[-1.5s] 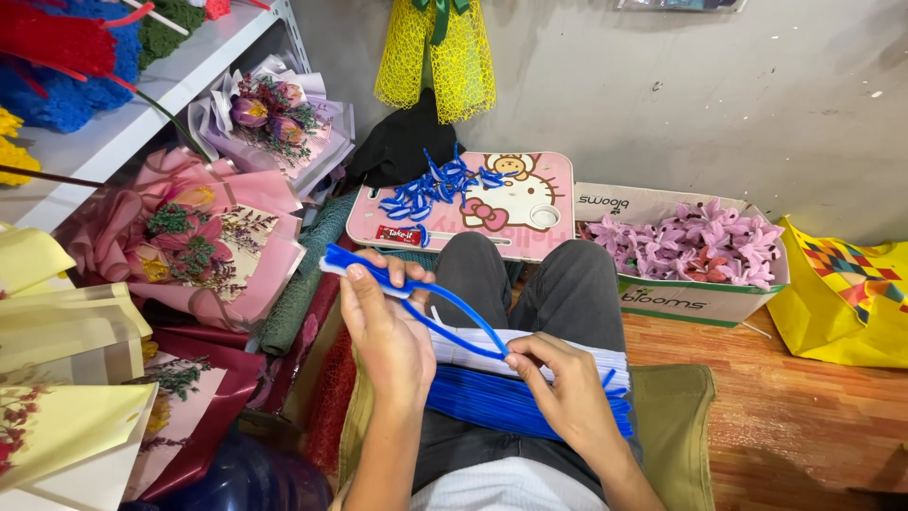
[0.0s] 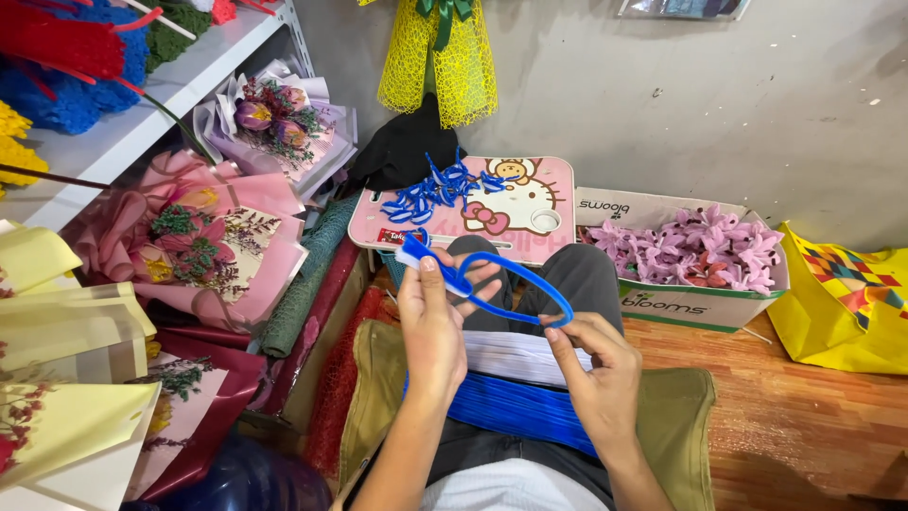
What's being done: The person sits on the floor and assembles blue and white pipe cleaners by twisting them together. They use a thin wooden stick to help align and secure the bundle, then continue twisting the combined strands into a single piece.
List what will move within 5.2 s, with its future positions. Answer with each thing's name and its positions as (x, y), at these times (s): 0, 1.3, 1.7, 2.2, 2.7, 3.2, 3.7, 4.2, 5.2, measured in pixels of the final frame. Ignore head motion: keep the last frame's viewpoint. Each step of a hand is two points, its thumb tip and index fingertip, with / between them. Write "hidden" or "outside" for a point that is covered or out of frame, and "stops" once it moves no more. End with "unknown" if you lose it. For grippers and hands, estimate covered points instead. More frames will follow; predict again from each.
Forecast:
twisted blue and white pipe cleaner piece: (463, 288) (451, 290) (461, 293) (462, 293) (463, 295) (421, 290) (396, 305) (417, 317) (427, 318)
left hand: (425, 261)/(451, 264) (418, 271)/(445, 275) (434, 274)/(461, 279) (434, 274)/(461, 280) (433, 262)/(461, 272) (387, 252)/(414, 263) (347, 280)/(381, 287) (365, 285)/(396, 290) (374, 298)/(405, 296)
right hand: (551, 329)/(543, 330) (553, 337)/(549, 327) (526, 339)/(517, 343) (510, 347)/(507, 339) (512, 348)/(515, 370) (511, 376)/(532, 398) (539, 350)/(532, 326) (542, 344)/(546, 333) (553, 358)/(553, 333)

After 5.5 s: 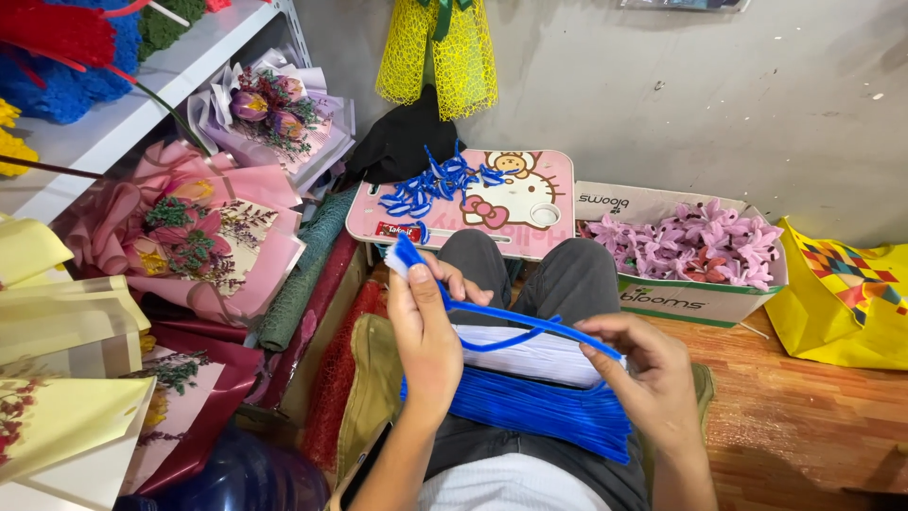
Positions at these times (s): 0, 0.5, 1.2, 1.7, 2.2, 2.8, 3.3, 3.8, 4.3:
twisted blue and white pipe cleaner piece: (448, 302) (456, 300) (406, 307) (415, 326) (407, 332) (405, 334) (407, 333) (432, 300) (496, 288)
left hand: (418, 269)/(444, 275) (423, 265)/(449, 275) (355, 289)/(381, 292) (354, 312)/(385, 312) (344, 322)/(375, 319) (341, 328)/(377, 328) (343, 329)/(376, 325) (378, 269)/(397, 281) (490, 260)/(505, 249)
right hand: (585, 348)/(582, 329) (542, 338)/(539, 314) (545, 341)/(550, 345) (552, 336)/(555, 335) (547, 342)/(551, 340) (552, 346)/(560, 348) (554, 343)/(562, 333) (606, 336)/(583, 352) (667, 306)/(653, 320)

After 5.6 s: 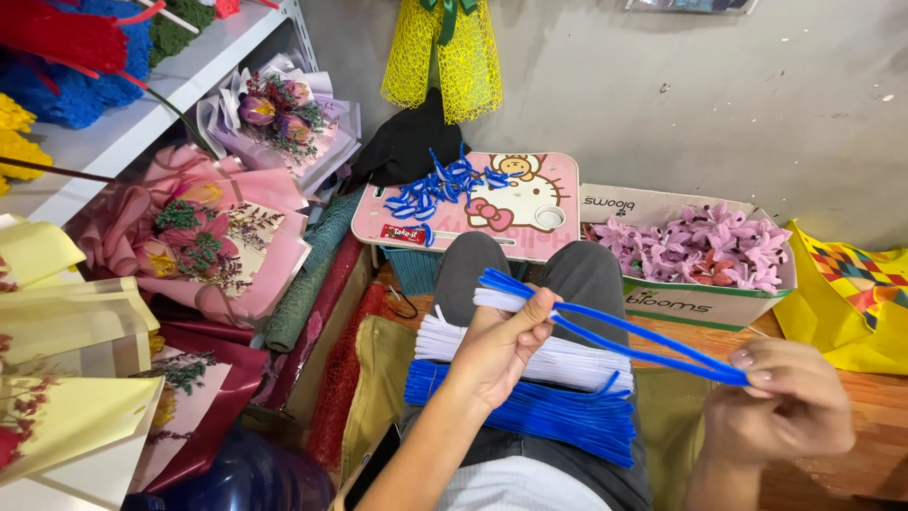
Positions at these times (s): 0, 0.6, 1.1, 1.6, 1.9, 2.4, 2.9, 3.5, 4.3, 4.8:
twisted blue and white pipe cleaner piece: (553, 308) (591, 358) (588, 360) (590, 347) (599, 347) (552, 370) (562, 324) (563, 323) (575, 324) (573, 328)
left hand: (547, 293)/(552, 301) (598, 334)/(590, 348) (591, 334)/(583, 347) (583, 324)/(587, 333) (589, 337)/(590, 348) (564, 365)/(560, 391) (565, 304)/(552, 319) (560, 297)/(547, 325) (578, 324)/(568, 325) (546, 329)/(568, 306)
right hand: (765, 363)/(758, 377) (594, 364)/(607, 359) (594, 375)/(598, 369) (596, 360)/(606, 361) (600, 350)/(617, 348) (560, 377)/(544, 352) (570, 331)/(572, 327) (577, 334)/(566, 335) (577, 330)/(576, 324) (576, 332)/(564, 312)

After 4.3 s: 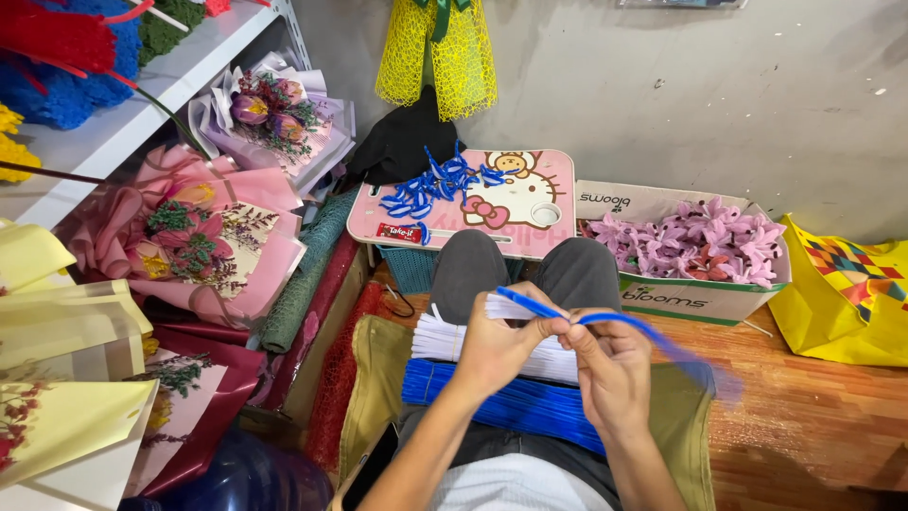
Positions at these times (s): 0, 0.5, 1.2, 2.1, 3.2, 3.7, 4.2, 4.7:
twisted blue and white pipe cleaner piece: (570, 321) (568, 325) (562, 308) (563, 311) (587, 341) (583, 332) (545, 297) (600, 354)
left hand: (573, 322)/(563, 322) (542, 327)/(563, 303) (566, 318)/(570, 315) (576, 322)/(579, 316) (599, 351)/(585, 351) (591, 335)/(578, 343) (549, 295)/(557, 307) (603, 369)/(599, 385)
right hand: (572, 327)/(571, 322) (571, 329)/(560, 309) (618, 315)/(625, 290) (627, 343)/(631, 295) (623, 335)/(625, 322) (627, 326)/(628, 315) (651, 327)/(599, 270) (619, 340)/(566, 312)

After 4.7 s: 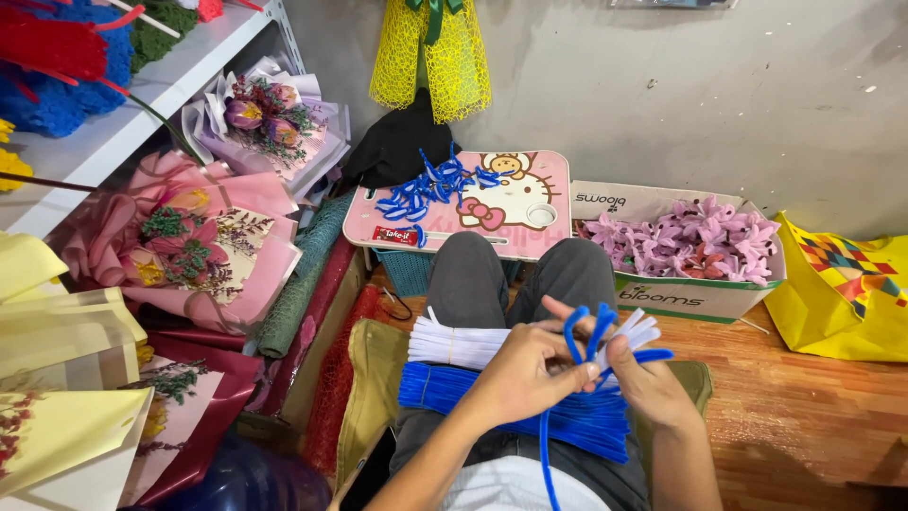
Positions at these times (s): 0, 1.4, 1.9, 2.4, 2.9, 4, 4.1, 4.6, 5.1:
twisted blue and white pipe cleaner piece: (596, 355) (600, 344) (600, 345) (595, 341) (607, 349) (606, 343) (594, 341) (585, 338) (503, 274)
left hand: (599, 370)/(595, 386) (599, 338)/(601, 335) (594, 336)/(595, 336) (591, 334)/(588, 333) (617, 365)/(616, 365) (603, 341)/(614, 337) (593, 332)/(602, 335) (580, 324)/(580, 337) (498, 271)/(498, 264)
right hand: (614, 340)/(562, 313) (631, 324)/(589, 278) (617, 321)/(584, 274) (618, 326)/(579, 278) (627, 322)/(566, 311) (686, 316)/(624, 273) (672, 319)/(615, 279) (656, 330)/(601, 283) (528, 361)/(526, 376)

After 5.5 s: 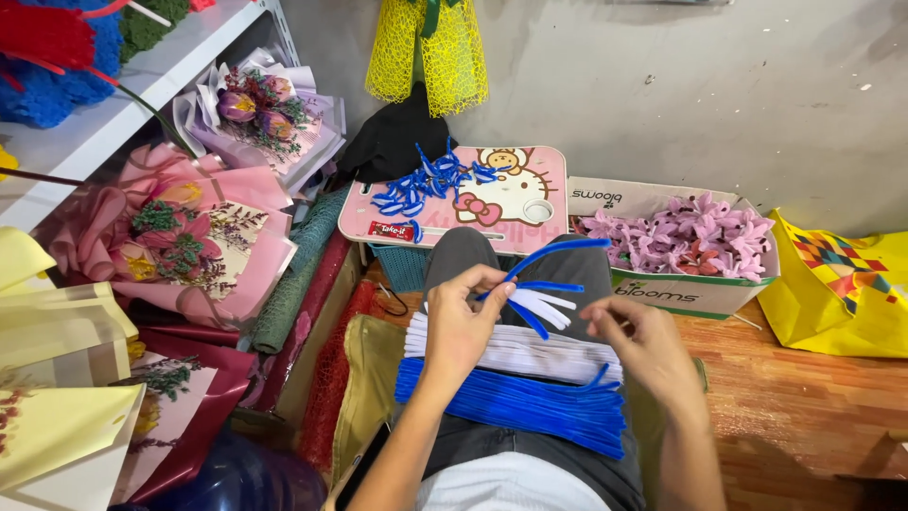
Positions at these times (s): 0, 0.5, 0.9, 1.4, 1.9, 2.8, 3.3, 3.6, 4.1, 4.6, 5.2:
twisted blue and white pipe cleaner piece: (514, 291) (526, 296) (524, 298) (529, 300) (546, 322) (556, 329) (547, 317) (539, 310) (543, 314) (545, 304) (538, 289)
thin wooden stick: hidden hidden hidden (728, 472) (598, 262) (648, 255) (668, 256) (701, 260) (632, 275) (658, 263) (663, 250)
left hand: (513, 286)/(512, 282) (524, 289)/(527, 292) (518, 291)/(522, 298) (529, 295)/(527, 298) (545, 316)/(543, 325) (558, 329)/(555, 331) (543, 318)/(542, 320) (535, 309)/(533, 315) (542, 316)/(539, 322) (541, 305)/(538, 307) (519, 292)/(526, 290)
right hand: (594, 315)/(583, 319) (628, 471)/(634, 462) (618, 451)/(635, 456) (735, 491)/(736, 505) (613, 279)/(607, 303) (652, 277)/(628, 264) (671, 280)/(643, 258) (696, 283)/(685, 285) (640, 294)/(649, 263) (658, 290)/(651, 275) (662, 277)/(649, 261)

